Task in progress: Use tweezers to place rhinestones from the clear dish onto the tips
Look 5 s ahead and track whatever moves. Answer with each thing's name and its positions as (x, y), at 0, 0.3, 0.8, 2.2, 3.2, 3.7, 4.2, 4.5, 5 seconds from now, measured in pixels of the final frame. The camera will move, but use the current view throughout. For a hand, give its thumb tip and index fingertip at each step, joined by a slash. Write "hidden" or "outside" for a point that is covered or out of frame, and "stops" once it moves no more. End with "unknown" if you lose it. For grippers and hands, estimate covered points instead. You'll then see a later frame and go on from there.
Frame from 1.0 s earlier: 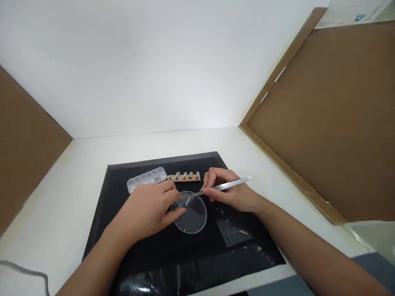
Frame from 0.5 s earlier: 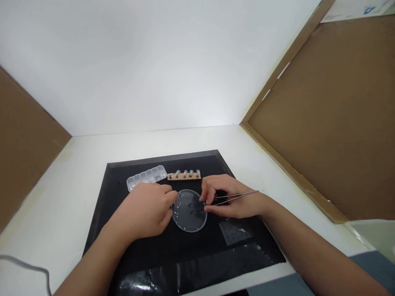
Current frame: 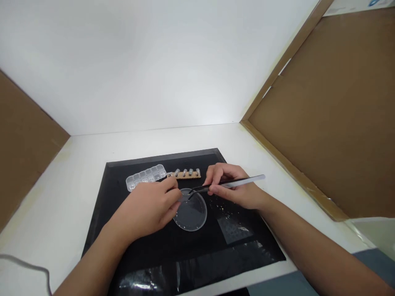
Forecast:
metal tweezers: (227, 184) (225, 179) (223, 179) (226, 177) (226, 187) (233, 180) (232, 193) (231, 199) (229, 199)
left hand: (178, 201)/(177, 201) (187, 202)/(182, 195) (188, 193)/(186, 192) (179, 201)/(184, 207) (167, 203)/(176, 206) (168, 213)/(169, 209) (165, 210)/(165, 212) (164, 212)/(167, 211) (164, 213)/(167, 212)
right hand: (208, 188)/(215, 189) (208, 178)/(215, 181) (207, 177)/(216, 183) (208, 179)/(217, 181) (206, 190)/(211, 189) (222, 170)/(206, 193) (205, 190)/(203, 195) (207, 208)/(207, 202) (207, 213)/(208, 211)

